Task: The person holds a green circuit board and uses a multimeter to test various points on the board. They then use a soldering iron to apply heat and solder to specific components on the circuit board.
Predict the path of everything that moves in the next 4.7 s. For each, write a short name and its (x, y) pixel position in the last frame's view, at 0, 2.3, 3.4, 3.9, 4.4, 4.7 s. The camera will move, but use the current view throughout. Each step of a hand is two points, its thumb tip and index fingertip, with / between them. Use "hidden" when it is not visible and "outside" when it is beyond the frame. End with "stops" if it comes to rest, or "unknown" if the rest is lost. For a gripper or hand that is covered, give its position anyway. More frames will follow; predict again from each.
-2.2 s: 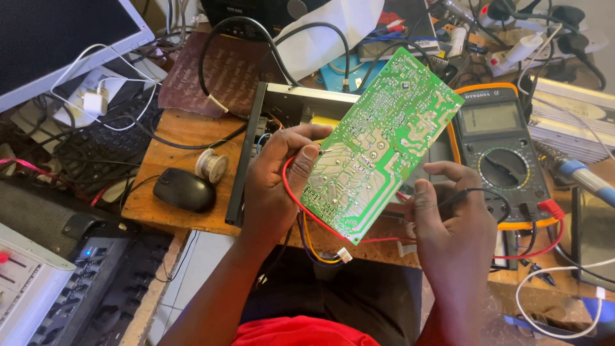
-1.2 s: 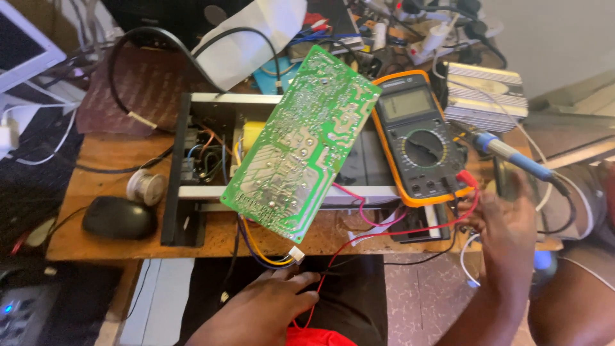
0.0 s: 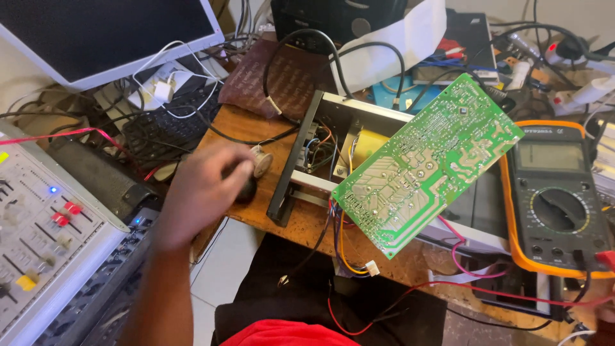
blue and grey soldering iron: hidden (487, 233) (516, 279) (509, 274) (510, 271) (527, 280)
left hand: (253, 173)/(260, 176) (481, 223)/(487, 224) (447, 156)/(427, 173) (447, 157)/(429, 176) (450, 158)/(429, 180) (453, 161)/(434, 181)

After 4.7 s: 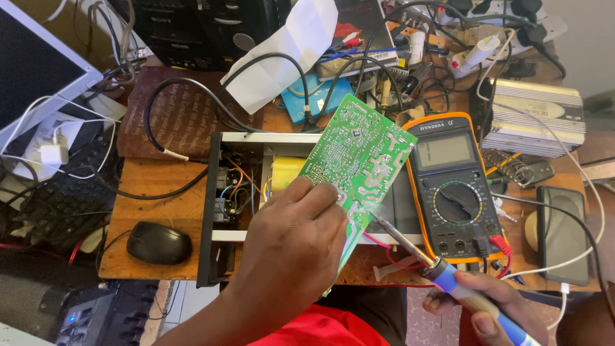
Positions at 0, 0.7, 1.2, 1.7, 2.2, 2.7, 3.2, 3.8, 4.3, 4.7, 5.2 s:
blue and grey soldering iron: (443, 275) (436, 276) (444, 274) (440, 273) (441, 271) (434, 270) (451, 268) (429, 264) (426, 262) (423, 260) (420, 259)
left hand: (345, 212)/(331, 238) (350, 212)/(339, 237) (349, 213)/(341, 237) (348, 218)/(348, 233) (351, 207)/(341, 232) (347, 206)/(340, 230) (347, 205)/(338, 228) (346, 201)/(340, 222) (345, 201)/(339, 223) (347, 199)/(340, 216) (346, 197)/(340, 216)
right hand: (480, 322)/(463, 274) (473, 320)/(454, 274) (481, 320)/(463, 273) (475, 317)/(458, 273) (478, 319)/(461, 270) (471, 316)/(453, 269) (487, 315)/(468, 266) (467, 310)/(449, 262) (466, 305)/(447, 261) (461, 304)/(443, 257) (459, 304)/(440, 256)

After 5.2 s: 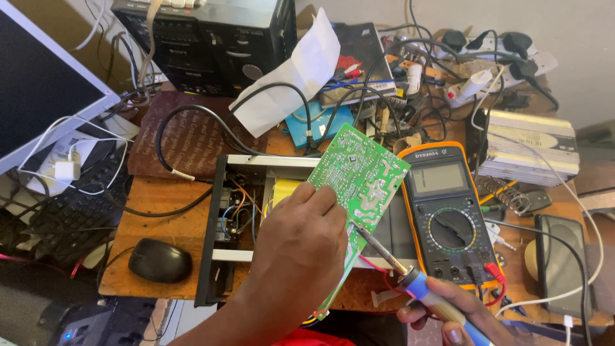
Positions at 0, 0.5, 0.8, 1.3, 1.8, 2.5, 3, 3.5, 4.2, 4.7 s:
blue and grey soldering iron: (415, 283) (412, 273) (408, 272) (425, 268) (404, 273) (396, 268) (402, 266) (392, 262) (387, 264) (384, 263)
left hand: (342, 219)/(336, 237) (338, 206)/(330, 221) (338, 207)/(332, 224) (327, 206)/(323, 218) (320, 213)/(330, 209) (317, 206)/(326, 216) (310, 204)/(322, 204) (311, 201)/(318, 213) (314, 202)/(321, 208) (319, 196)/(314, 206)
right hand: (454, 330)/(435, 279) (443, 322)/(427, 271) (441, 323)/(424, 271) (453, 322)/(441, 268) (440, 325)/(426, 273) (428, 319)/(413, 268) (435, 315)/(419, 264) (424, 312)/(409, 262) (410, 317)/(401, 267) (410, 316)/(400, 266)

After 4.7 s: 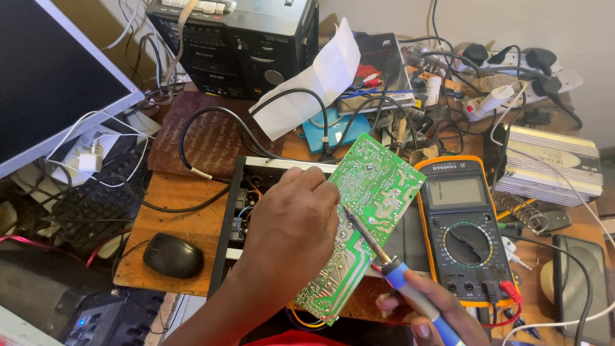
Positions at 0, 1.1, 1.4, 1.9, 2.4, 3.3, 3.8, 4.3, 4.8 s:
blue and grey soldering iron: (396, 273) (399, 269) (397, 268) (400, 269) (395, 264) hidden hidden (408, 296) (402, 287)
left hand: (335, 202)/(330, 212) (330, 201)/(332, 206) (334, 199)/(337, 205) (330, 197)/(330, 202) (335, 192)/(335, 200) (383, 327)/(379, 333) outside (275, 238)/(272, 240) (291, 228)/(284, 238)
right hand: (420, 329)/(412, 278) (422, 324)/(413, 273) (421, 328)/(414, 273) (425, 323)/(414, 271) (417, 315)/(407, 265) unknown

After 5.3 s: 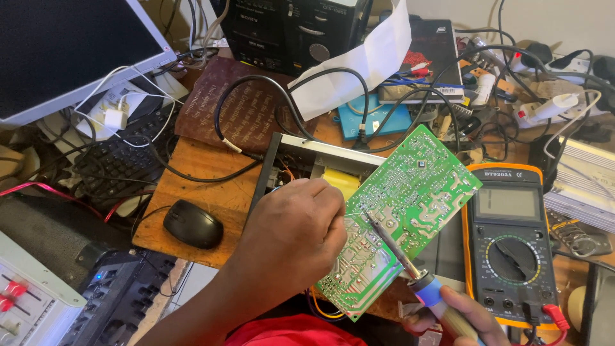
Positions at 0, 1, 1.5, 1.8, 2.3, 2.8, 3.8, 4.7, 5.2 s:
blue and grey soldering iron: (428, 290) (427, 288) (426, 289) (424, 289) (424, 288) (425, 287) (438, 298) (440, 303) (439, 304)
left hand: (341, 214)/(329, 225) (347, 213)/(335, 222) (346, 212)/(334, 223) (346, 213)/(335, 222) (348, 211)/(338, 221) (346, 211)/(334, 220) (314, 219)/(317, 220) stops
right hand: (461, 340)/(448, 292) (465, 343)/(451, 288) (463, 344)/(449, 290) (461, 342)/(447, 290) (461, 343)/(446, 290) (461, 344)/(445, 289) (467, 324)/(444, 303) (461, 304)/(424, 318) (460, 307)/(425, 334)

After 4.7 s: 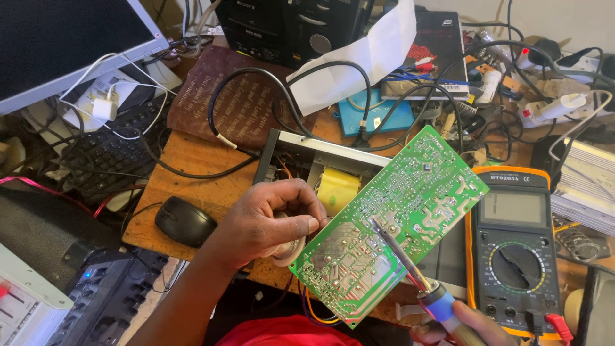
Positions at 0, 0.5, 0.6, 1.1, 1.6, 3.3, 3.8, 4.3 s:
right hand: (459, 306)/(421, 319) (458, 309)/(422, 335) stops

